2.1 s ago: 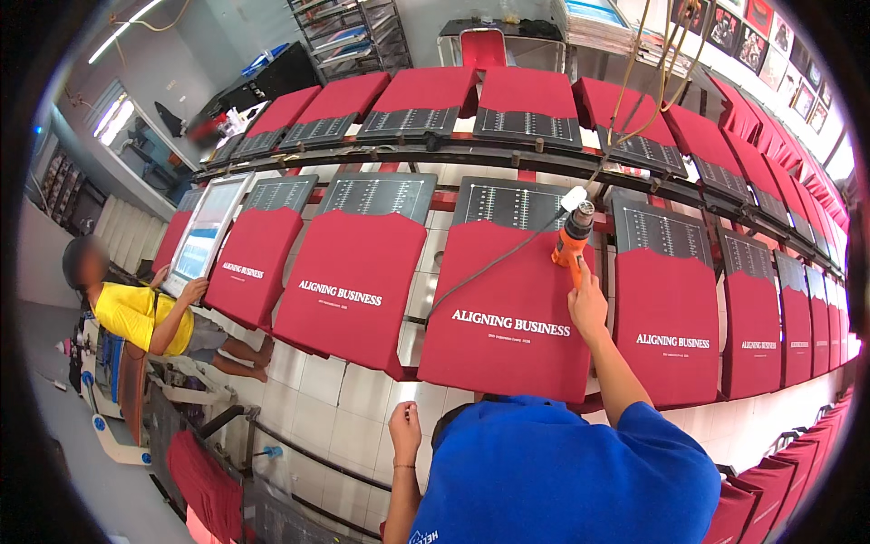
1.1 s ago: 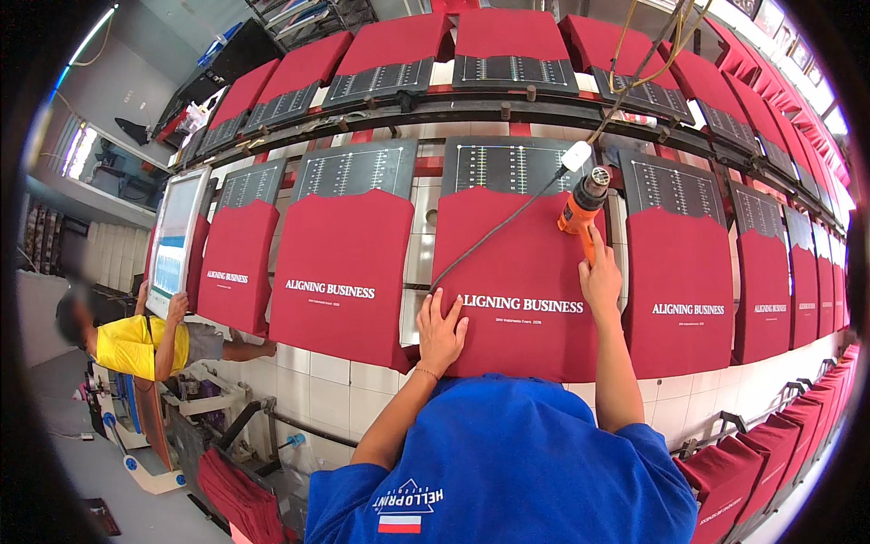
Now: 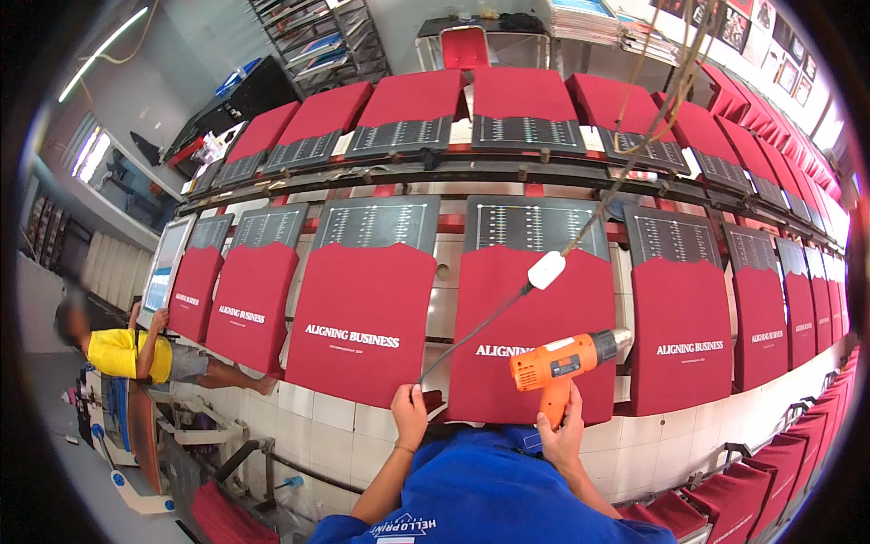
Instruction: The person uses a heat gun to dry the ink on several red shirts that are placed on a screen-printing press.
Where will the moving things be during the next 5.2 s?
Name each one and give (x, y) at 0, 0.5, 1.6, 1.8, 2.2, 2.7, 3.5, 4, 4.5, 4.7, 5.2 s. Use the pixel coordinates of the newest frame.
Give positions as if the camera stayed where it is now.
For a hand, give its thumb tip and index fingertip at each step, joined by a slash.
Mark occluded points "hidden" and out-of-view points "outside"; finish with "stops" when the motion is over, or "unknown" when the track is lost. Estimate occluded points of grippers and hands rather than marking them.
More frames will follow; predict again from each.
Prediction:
orange heat gun: (559, 363) (391, 400) (380, 334) (386, 332) (386, 326) (386, 331) (383, 330) (372, 327) (366, 323) (360, 326) (355, 324)
power cord with white plug socket: (546, 269) (363, 219) (240, 261) (249, 254) (255, 258) (249, 253) (250, 252) (253, 259) stops
left hand: (416, 385)/(416, 388) (256, 366)/(256, 365) (232, 342)/(234, 347) stops
right hand: (542, 416)/(570, 383) (397, 452)/(414, 412) (373, 379)/(384, 364) (378, 371)/(389, 364) (377, 367)/(386, 365) (377, 371)/(384, 371) (375, 372)/(379, 372) (364, 368)/(372, 370) (357, 365)/(366, 363) (353, 366)/(363, 361) (349, 364)/(359, 361)

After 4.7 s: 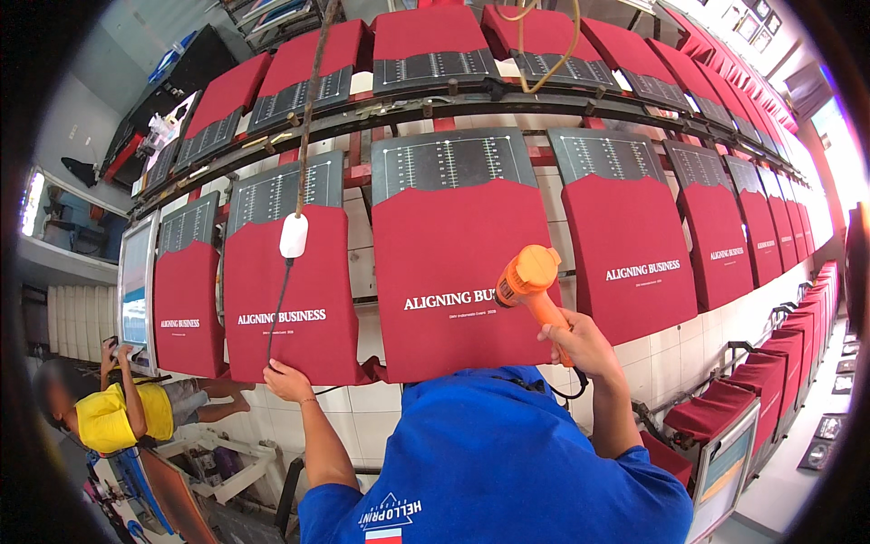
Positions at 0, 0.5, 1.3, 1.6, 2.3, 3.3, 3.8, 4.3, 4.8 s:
orange heat gun: (529, 279) (523, 278) (504, 281) (496, 286) (477, 289) (456, 289) (436, 293) (434, 292) (421, 290)
power cord with white plug socket: (294, 235) (296, 234) (296, 236) (298, 229) (226, 282) (268, 226) (274, 227) (284, 235) (284, 239)
left hand: (272, 360)/(274, 368) (272, 359)/(274, 367) (273, 360)/(275, 369) (275, 360)/(276, 369) (243, 374)/(235, 368) (239, 362)/(234, 362) stops
right hand: (545, 327)/(539, 318) (540, 327)/(534, 320) (523, 330)/(517, 320) (515, 336)/(508, 322) (486, 339)/(486, 335) (462, 341)/(462, 336) (447, 341)/(446, 339) (441, 344)/(442, 338) (428, 343)/(431, 337)

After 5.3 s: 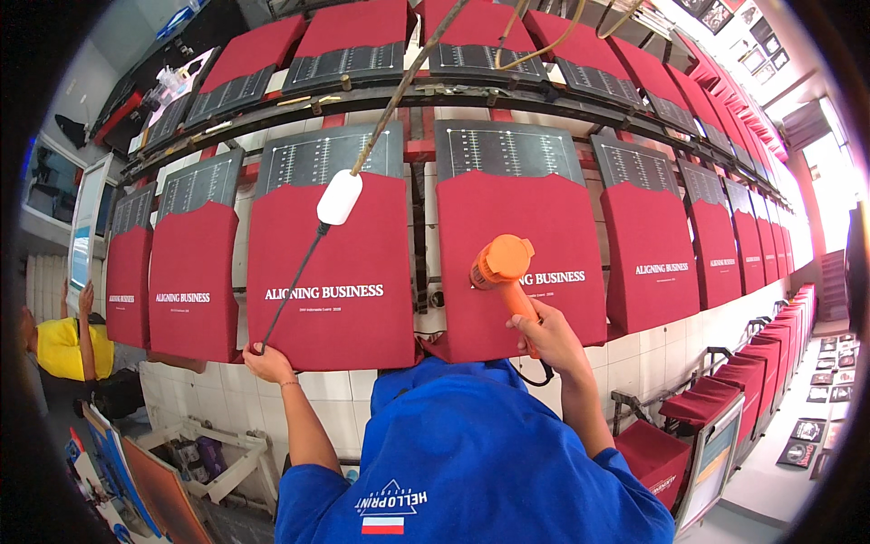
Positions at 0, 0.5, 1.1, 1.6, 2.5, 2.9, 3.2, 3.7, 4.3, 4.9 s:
orange heat gun: (502, 267) (499, 267) (499, 273) (573, 267) (588, 284) (596, 286) (562, 287) (612, 267) (523, 269) (497, 271)
power cord with white plug socket: (340, 197) (336, 191) (334, 189) (296, 194) (439, 163) (439, 163) (439, 163) (439, 163) (439, 163) (375, 152)
right hand: (514, 315)/(510, 313) (512, 317)/(509, 305) (516, 320)/(513, 318) (573, 311)/(566, 307) (591, 328)/(582, 323) (597, 331)/(589, 324) (572, 333)/(563, 328) (609, 307)/(601, 309) (539, 317)/(531, 316) (509, 321)/(504, 317)

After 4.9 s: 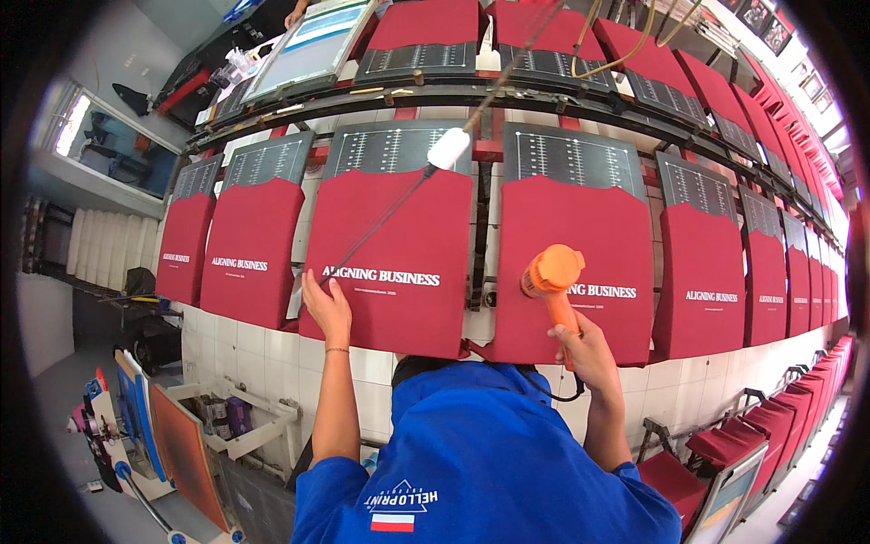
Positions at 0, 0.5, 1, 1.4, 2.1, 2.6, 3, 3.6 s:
orange heat gun: (552, 276) (434, 258) (437, 261) (436, 262) (433, 268) (419, 267) (406, 265) (395, 263)
power cord with white plug socket: (447, 148) (273, 164) (216, 108) (173, 99) (345, 111) (316, 102) (370, 112) (303, 119)
left hand: (332, 282)/(311, 271) (257, 297)/(258, 305) (174, 271)/(177, 275) (146, 270)/(149, 272) (195, 286)/(196, 284) (201, 284)/(201, 285) (207, 283)/(207, 281) (252, 250)/(249, 251)
right hand: (557, 327)/(553, 322) (433, 305)/(437, 301) (427, 305)/(431, 304) (426, 306)/(431, 302) (426, 314)/(430, 312) (412, 313)/(415, 311) (397, 310)/(400, 310) (384, 308)/(390, 304)

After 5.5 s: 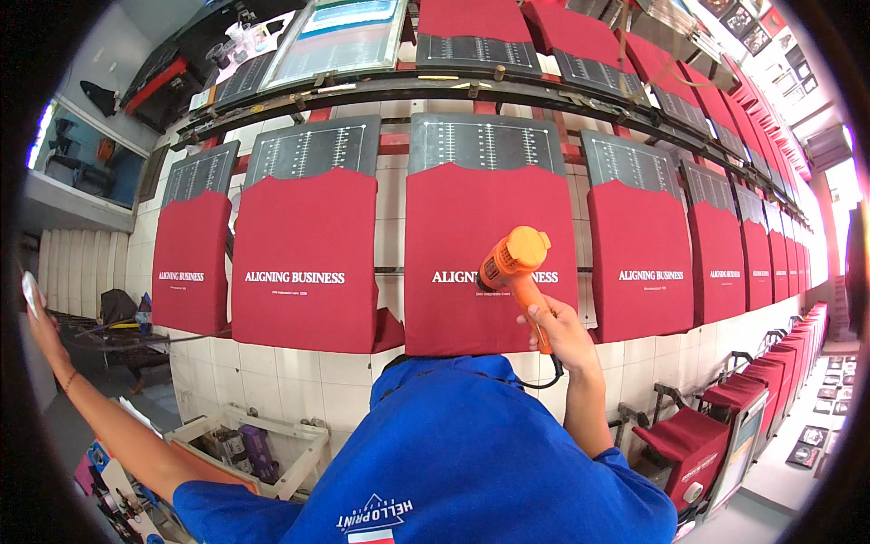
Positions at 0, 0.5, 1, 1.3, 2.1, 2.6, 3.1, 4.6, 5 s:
orange heat gun: (515, 261) (507, 256) (516, 255) (510, 255) (495, 256) (476, 254) (460, 254) (513, 277) (555, 279)
power cord with white plug socket: hidden (91, 373) (97, 369) (110, 361) (208, 270) (219, 261) (225, 262) (220, 261) (218, 260)
right hand: (529, 307)/(520, 301) (526, 304)/(517, 295) (533, 304)/(523, 297) (527, 303)/(519, 300) (513, 301)/(505, 299) (491, 303)/(486, 298) (475, 303)/(471, 295) (523, 325)/(518, 318) (558, 325)/(551, 318)

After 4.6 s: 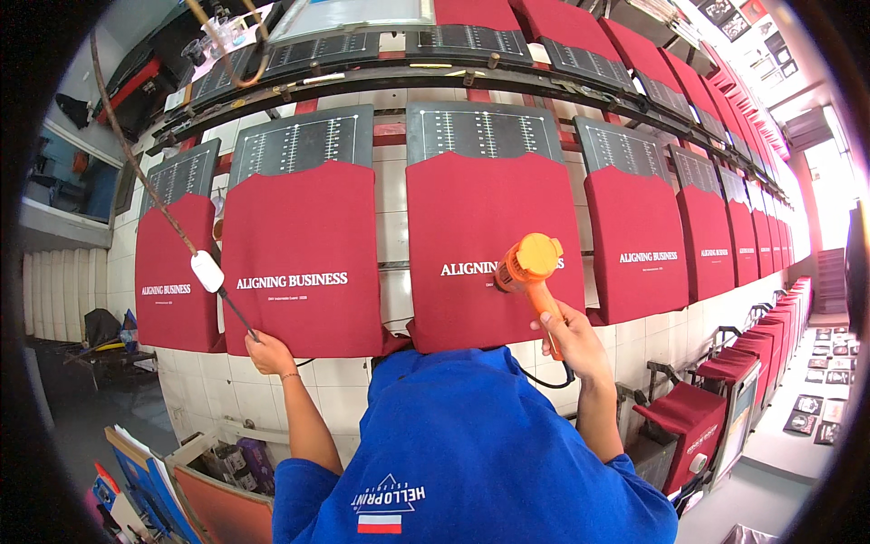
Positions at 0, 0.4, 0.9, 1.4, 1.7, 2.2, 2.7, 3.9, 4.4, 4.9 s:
orange heat gun: (529, 265) (568, 265) (560, 268) (486, 265) (348, 268) (332, 262) (329, 263) (295, 263) (282, 263) (263, 264)
power cord with white plug socket: (207, 271) (204, 270) (191, 269) (147, 298) (125, 264) (164, 262) (154, 249) (155, 248) (155, 249) (153, 263)
left hand: (253, 330)/(255, 337) (252, 329)/(254, 336) (236, 349)/(238, 350) (179, 358)/(177, 359) (159, 344)/(155, 348) (164, 338)/(161, 343) (164, 339)/(160, 343) (163, 337)/(160, 342) (164, 337)/(160, 342) (157, 342)/(152, 345)
right hand: (544, 313)/(536, 306) (576, 310)/(566, 304) (570, 312)/(557, 306) (490, 314)/(486, 306) (355, 318)/(359, 312) (333, 309)/(339, 306) (329, 312)/(338, 303) (297, 312)/(306, 306) (284, 312)/(296, 305) (264, 313)/(272, 307)

